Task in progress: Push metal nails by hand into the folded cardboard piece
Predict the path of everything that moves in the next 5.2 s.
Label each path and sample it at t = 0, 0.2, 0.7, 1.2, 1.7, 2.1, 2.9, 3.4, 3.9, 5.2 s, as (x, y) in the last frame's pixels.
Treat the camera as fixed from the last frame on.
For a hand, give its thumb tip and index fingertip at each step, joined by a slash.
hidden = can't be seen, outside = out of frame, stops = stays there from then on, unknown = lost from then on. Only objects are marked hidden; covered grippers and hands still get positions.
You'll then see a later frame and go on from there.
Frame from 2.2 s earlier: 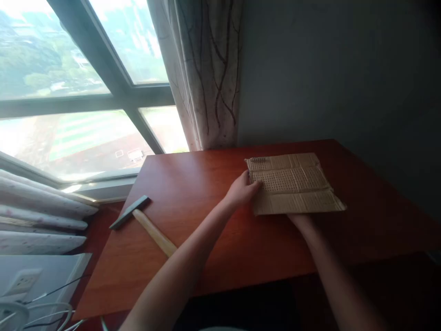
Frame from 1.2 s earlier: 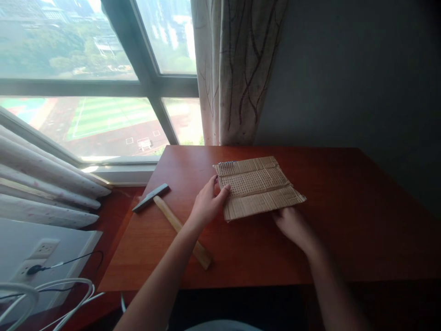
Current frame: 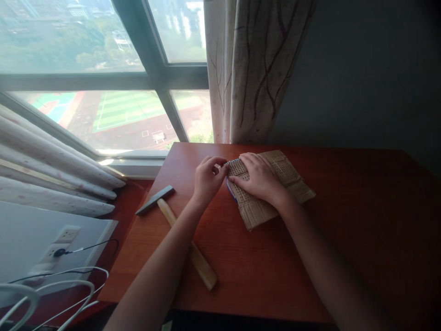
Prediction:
metal nail: hidden (230, 164) (234, 152) (212, 199) (209, 206) (211, 219) (211, 219) (211, 219) hidden hidden
metal nail: hidden hidden hidden hidden hidden hidden (230, 160) (211, 186) (204, 213) hidden
left hand: (227, 166)/(227, 165) (227, 164)/(226, 165) (223, 141)/(222, 143) (206, 196)/(203, 196) (205, 203)/(203, 203) (202, 197)/(200, 198) (227, 158)/(228, 159) (211, 185)/(211, 186) (207, 214)/(203, 211) (229, 161)/(232, 162)

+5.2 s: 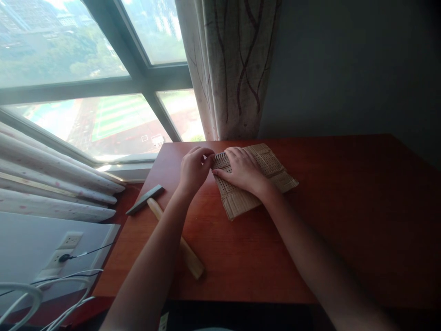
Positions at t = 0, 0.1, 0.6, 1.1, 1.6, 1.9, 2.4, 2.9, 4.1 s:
metal nail: (214, 157) (213, 155) (211, 155) (206, 149) (184, 196) (181, 203) hidden hidden hidden
metal nail: hidden hidden hidden hidden hidden hidden (216, 158) (206, 146) hidden
left hand: (212, 157)/(215, 158) (211, 152)/(213, 153) (208, 151)/(210, 152) (201, 142)/(203, 145) (184, 195)/(182, 197) (184, 186)/(184, 187) (215, 159)/(215, 159) (200, 140)/(201, 142) (214, 159)/(213, 157)

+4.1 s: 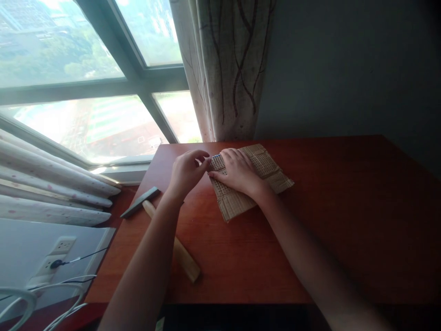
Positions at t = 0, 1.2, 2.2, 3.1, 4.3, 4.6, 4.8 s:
metal nail: (211, 158) (182, 191) hidden hidden hidden hidden hidden
metal nail: hidden hidden hidden (214, 145) (188, 221) stops
left hand: (209, 161)/(209, 159) (181, 187)/(180, 189) (205, 170)/(206, 168) (206, 139)/(207, 140) (196, 177)/(195, 178) (212, 161)/(212, 158) (215, 157)/(217, 156)

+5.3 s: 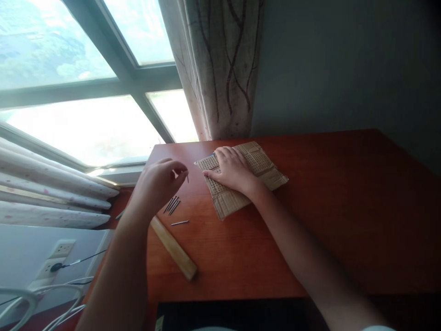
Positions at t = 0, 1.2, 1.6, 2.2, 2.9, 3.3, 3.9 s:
metal nail: (187, 177) (184, 215) stops
metal nail: hidden hidden (214, 154) (201, 140) (182, 206) (180, 210) hidden
left hand: (186, 173)/(186, 175) (205, 161)/(206, 159) (211, 153)/(214, 154) (196, 137)/(197, 139) (182, 205)/(182, 206) (178, 204)/(177, 203) (195, 187)/(197, 188)

